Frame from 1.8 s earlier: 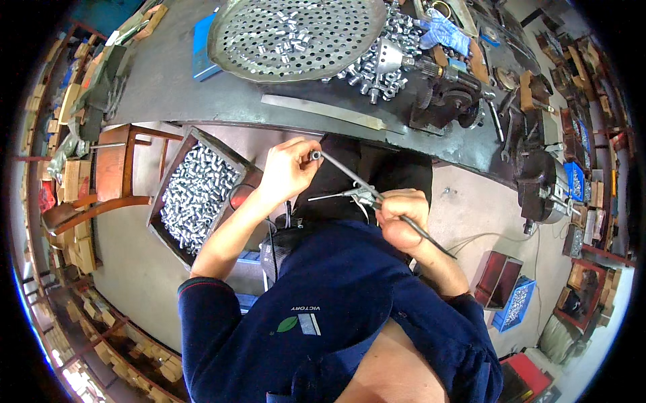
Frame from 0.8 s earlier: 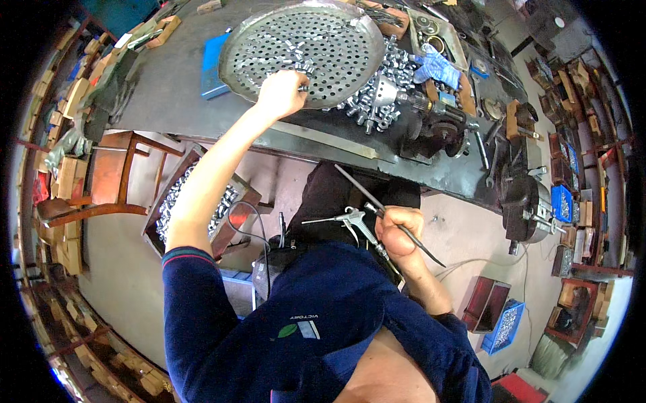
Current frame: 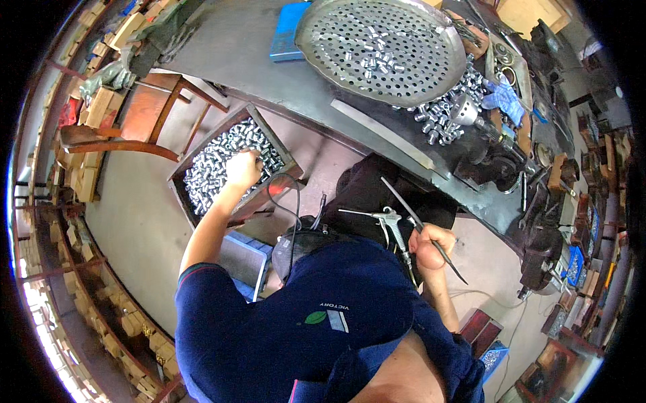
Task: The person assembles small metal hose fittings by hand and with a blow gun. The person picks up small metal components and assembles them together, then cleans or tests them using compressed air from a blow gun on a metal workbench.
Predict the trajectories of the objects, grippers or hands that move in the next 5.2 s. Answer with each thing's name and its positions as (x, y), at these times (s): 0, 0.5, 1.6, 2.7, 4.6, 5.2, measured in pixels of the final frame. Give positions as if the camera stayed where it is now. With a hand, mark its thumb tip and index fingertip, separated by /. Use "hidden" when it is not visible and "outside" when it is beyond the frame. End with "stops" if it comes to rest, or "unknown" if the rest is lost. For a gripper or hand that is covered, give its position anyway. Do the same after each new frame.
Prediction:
long thin metal file: (423, 228) (420, 235) (409, 230) (411, 231) (414, 232) (401, 232)
small metal plug gauge: (414, 223) (407, 228) (398, 216) (391, 206) (398, 225) (388, 217)
small metal hose fitting: hidden hidden (386, 210) (373, 196) hidden hidden
small metal hose fitting: hidden hidden hidden hidden (301, 151) (375, 210)
left hand: (258, 164)/(255, 159) (249, 159)/(249, 153) (387, 212)/(392, 205) (374, 194)/(386, 184) (293, 153)/(302, 157) (373, 212)/(377, 205)
right hand: (414, 239)/(425, 247) (409, 244)/(421, 251) (390, 241)/(405, 237) (391, 231)/(405, 228) (402, 245)/(418, 247) (382, 241)/(400, 237)

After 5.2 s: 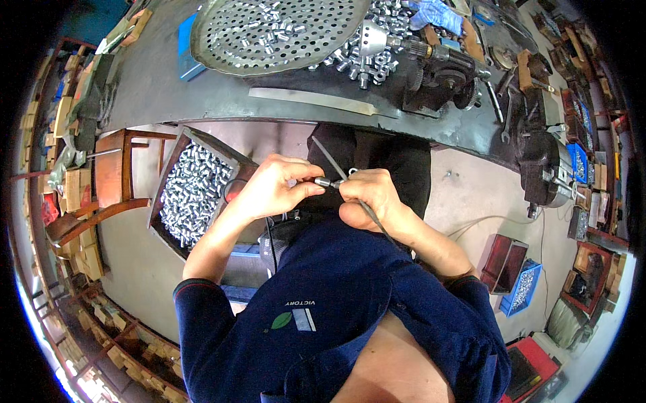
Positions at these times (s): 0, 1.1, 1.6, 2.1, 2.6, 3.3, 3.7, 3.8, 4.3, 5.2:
long thin metal file: (356, 194) (376, 194) (385, 175) (392, 180) (387, 178) (375, 188) (371, 186) (367, 186) (366, 183) (374, 196)
small metal plug gauge: (336, 184) (355, 191) (367, 172) (376, 175) (371, 174) (355, 184) (344, 177) (340, 177) (347, 173) (353, 194)
small metal hose fitting: (321, 181) (300, 149) (307, 121) (265, 37) hidden hidden hidden hidden hidden hidden
small metal hose fitting: hidden hidden hidden hidden hidden (243, 150) (319, 172) (321, 172) (333, 168) (304, 148)
left hand: (319, 185)/(322, 176) (299, 157)/(301, 145) (305, 127)/(305, 114) (266, 46)/(264, 33) (215, 167)/(210, 160) (238, 150)/(241, 144) (312, 152)/(325, 170) (320, 156)/(328, 170) (336, 171)/(341, 164) (304, 155)/(306, 144)
right hand: (339, 212)/(359, 200) (364, 214)/(384, 209) (375, 196)/(392, 192) (384, 198)/(397, 197) (380, 192)/(397, 194) (370, 206)/(388, 202) (351, 207)/(375, 196) (347, 207)/(370, 196) (347, 197)/(368, 192) (359, 219)/(384, 209)

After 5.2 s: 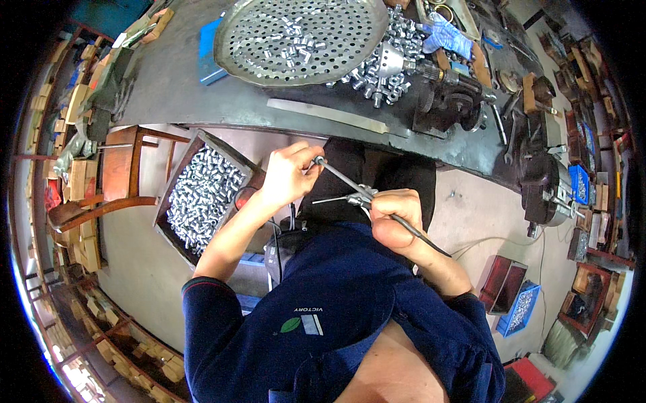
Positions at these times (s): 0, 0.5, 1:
long thin metal file: (385, 208) (416, 179) (414, 190)
small metal plug gauge: (365, 205) (400, 174) (401, 184)
small metal hose fitting: (318, 160) (310, 97) hidden
left hand: (318, 167)/(321, 156) (316, 104)/(316, 92) (269, 70)/(268, 58)
right hand: (370, 228)/(392, 221) (403, 193)/(418, 202) (407, 199)/(418, 211)

